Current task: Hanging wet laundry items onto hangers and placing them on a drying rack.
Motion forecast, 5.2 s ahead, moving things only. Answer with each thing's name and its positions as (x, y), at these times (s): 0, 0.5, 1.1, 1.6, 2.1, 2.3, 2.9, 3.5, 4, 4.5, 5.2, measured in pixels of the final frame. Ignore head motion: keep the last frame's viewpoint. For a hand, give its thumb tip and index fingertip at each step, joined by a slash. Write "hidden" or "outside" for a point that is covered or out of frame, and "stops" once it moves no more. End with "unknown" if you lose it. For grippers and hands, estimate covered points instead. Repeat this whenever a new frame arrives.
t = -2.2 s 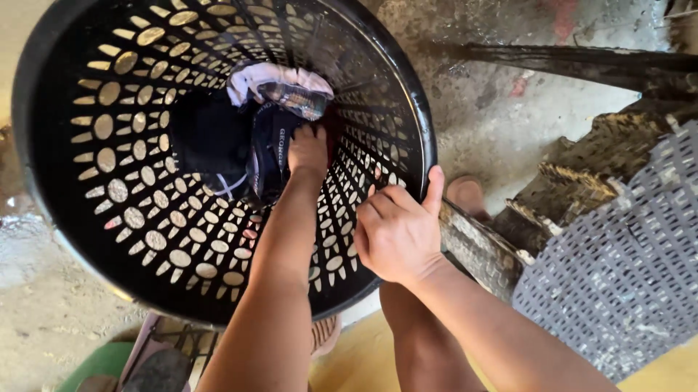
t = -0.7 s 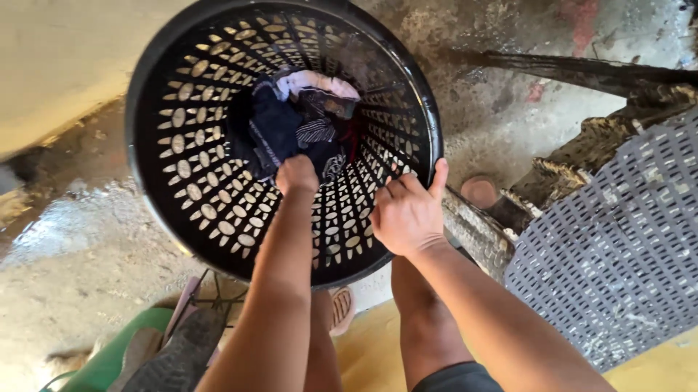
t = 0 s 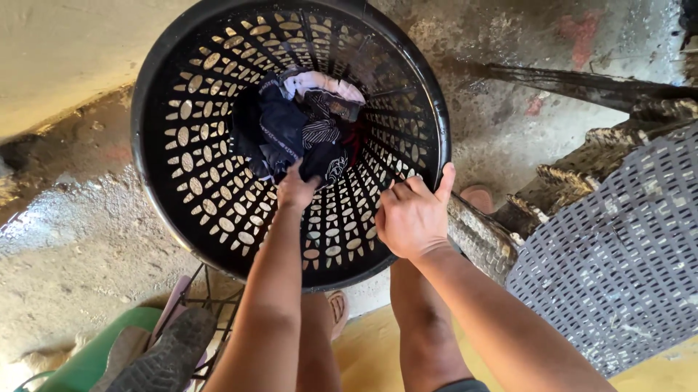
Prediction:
black garment with white print: (324, 164) (325, 164) (317, 157) (332, 250) hidden hidden hidden hidden hidden hidden hidden
left hand: (321, 178)/(296, 157) (318, 170)/(298, 164) (303, 159)/(295, 158) (347, 263)/(328, 261) outside unknown
right hand: (385, 207)/(393, 207) (385, 210)/(393, 210) (381, 212)/(388, 213) (383, 243)/(403, 223) outside outside unknown

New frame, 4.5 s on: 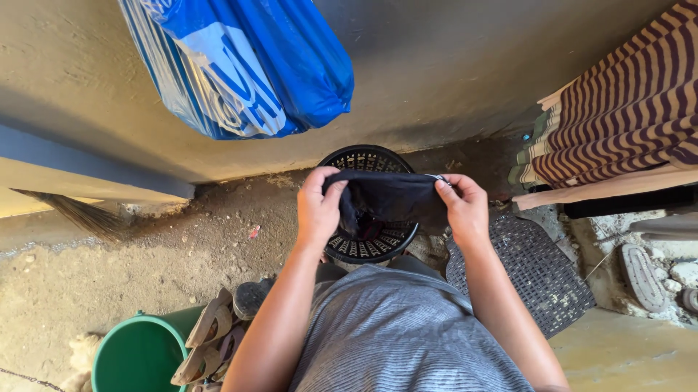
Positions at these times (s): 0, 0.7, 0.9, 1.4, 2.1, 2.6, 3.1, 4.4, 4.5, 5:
black garment with white print: (387, 200) (372, 209) (380, 208) (389, 198) (421, 193) (421, 190) (411, 186) (359, 223) (359, 223) hidden
left hand: (344, 179)/(339, 173) (353, 213)/(347, 217) (348, 210)/(343, 223) (330, 198)/(321, 212) (363, 199)/(366, 193) (342, 188)/(339, 182) (376, 198)/(379, 194) (352, 207)/(349, 202) (320, 216)/(319, 210) (223, 323)/(225, 318)
right hand: (440, 182)/(439, 178) (417, 191)/(405, 199) (423, 186)/(402, 202) (438, 194)/(426, 183) (453, 201)/(433, 172) (492, 178)/(460, 152) (421, 186)/(418, 184) (385, 235)/(387, 219) (369, 238)/(367, 222) (300, 296)/(292, 281)

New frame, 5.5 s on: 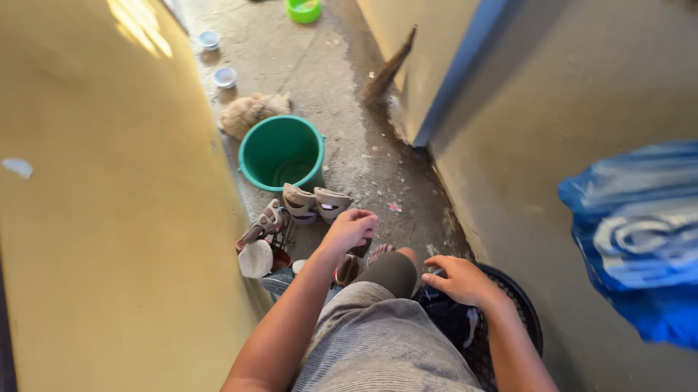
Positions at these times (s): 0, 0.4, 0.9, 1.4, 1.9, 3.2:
left hand: (374, 218)/(374, 217) (353, 165)/(354, 167) (314, 88)/(317, 92) (288, 43)/(291, 47) outside/(246, 3) outside
right hand: (425, 278)/(427, 263) (394, 178)/(394, 168) (340, 79)/(340, 76) (308, 27)/(310, 29) outside outside

